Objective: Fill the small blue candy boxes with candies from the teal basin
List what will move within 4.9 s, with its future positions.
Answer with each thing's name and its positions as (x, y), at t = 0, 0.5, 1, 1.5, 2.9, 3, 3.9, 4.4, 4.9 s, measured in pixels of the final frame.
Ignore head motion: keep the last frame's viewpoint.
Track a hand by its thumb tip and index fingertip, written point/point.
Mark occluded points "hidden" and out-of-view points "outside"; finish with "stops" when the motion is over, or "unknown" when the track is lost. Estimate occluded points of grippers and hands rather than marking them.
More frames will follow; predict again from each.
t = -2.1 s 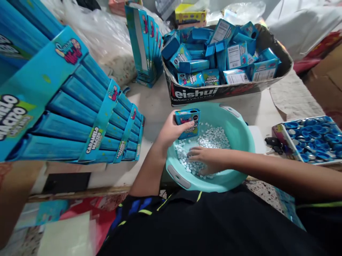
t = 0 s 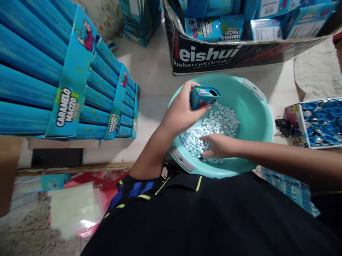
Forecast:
small blue candy box: (205, 97) (202, 92) (203, 94) (203, 95) (209, 110) (211, 110) (203, 102) (206, 101) (200, 97)
left hand: (209, 110)/(198, 90) (211, 105)/(198, 85) (206, 104)/(200, 87) (205, 106)/(200, 88) (212, 120)/(213, 106) (211, 119)/(213, 106) (206, 111)/(206, 97) (210, 110)/(206, 95) (203, 108)/(196, 91)
right hand: (201, 155)/(196, 141) (199, 155)/(183, 128) (206, 155)/(186, 143) (203, 150)/(195, 146) (251, 75)/(220, 86) (246, 78)/(217, 90) (216, 98)/(210, 101) (227, 88)/(224, 66) (210, 144)/(208, 123)

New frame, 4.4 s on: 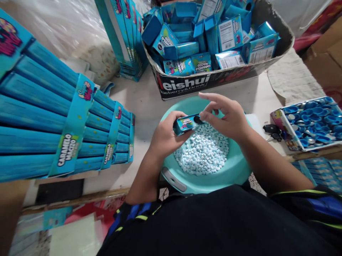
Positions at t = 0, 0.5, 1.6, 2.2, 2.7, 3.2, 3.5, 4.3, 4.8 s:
small blue candy box: (188, 124) (183, 121) (183, 125) (179, 121) (181, 122) (190, 131) (188, 132) (181, 121) (184, 122)
left hand: (193, 132)/(186, 119) (187, 129)/(178, 118) (184, 131)/(191, 118) (182, 128)/(185, 114) (184, 130)/(183, 110) (192, 139)/(196, 127) (197, 142)/(196, 128) (186, 127)/(183, 116) (185, 129)/(190, 114)
right hand: (201, 113)/(195, 96) (201, 161)/(199, 140) (206, 165)/(176, 161) (192, 163)/(173, 149) (185, 156)/(189, 155) (194, 110)/(199, 115) (197, 106)/(201, 113) (197, 146)/(196, 130) (188, 182)/(172, 156)

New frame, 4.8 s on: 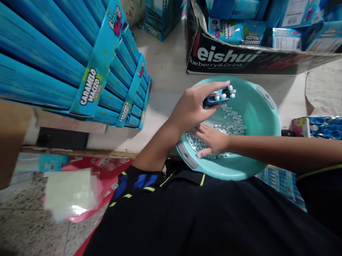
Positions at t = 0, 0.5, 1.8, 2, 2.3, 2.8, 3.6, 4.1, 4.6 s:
small blue candy box: (218, 97) (219, 99) (223, 111) (226, 104) (218, 104) (222, 103) (279, 82) (298, 119) (298, 120)
left hand: (214, 105)/(232, 88) (213, 107)/(230, 85) (220, 120)/(224, 113) (221, 116)/(225, 103) (223, 117)/(217, 94) (228, 118)/(213, 95) (222, 108)/(225, 86) (219, 103)/(211, 97) (220, 106)/(210, 102)
right hand: (196, 160)/(183, 133) (196, 155)/(194, 145) (270, 86)/(249, 94) (253, 92)/(236, 92) (226, 115)/(218, 106) (239, 103)/(234, 105) (281, 103)/(294, 78) (295, 126)/(306, 120) (308, 148)/(308, 144)

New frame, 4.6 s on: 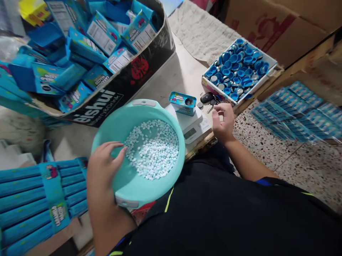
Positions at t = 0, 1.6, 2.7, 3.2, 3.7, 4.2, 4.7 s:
right hand: (214, 113)/(212, 109) (213, 114)/(211, 113) (215, 114)/(212, 113) (213, 114)/(211, 111) (214, 117)/(212, 113) (208, 118)/(205, 117) (213, 116)/(212, 111)

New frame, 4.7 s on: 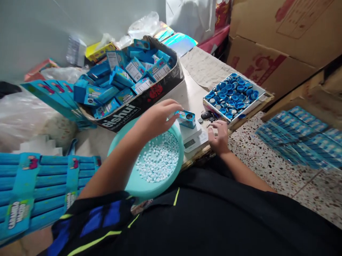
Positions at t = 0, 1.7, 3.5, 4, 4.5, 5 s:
small blue candy box: (185, 119) outside outside stops
small blue candy box: (106, 96) (106, 96) (104, 103) (80, 109) (122, 163) (119, 164)
left hand: (178, 117)/(183, 114) outside (83, 210)/(79, 220) (114, 175)/(75, 181) (119, 173)/(106, 172) (114, 172)/(107, 173)

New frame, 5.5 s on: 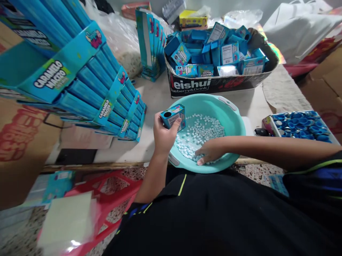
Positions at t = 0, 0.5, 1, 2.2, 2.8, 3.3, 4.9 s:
small blue candy box: (173, 117) (174, 123) (192, 129) (189, 122) (188, 122) (188, 123) (183, 117)
left hand: (180, 119)/(168, 116) (179, 125)/(166, 117) (196, 133)/(192, 125) (193, 128)/(188, 121) (190, 128)/(184, 121) (188, 127)/(182, 119) (186, 123)/(179, 115)
right hand: (198, 166)/(195, 157) (193, 134)/(194, 134) (188, 95)/(192, 102) (193, 100)/(183, 114) (198, 153)/(203, 140) (188, 153)/(183, 140) (191, 149)/(188, 148)

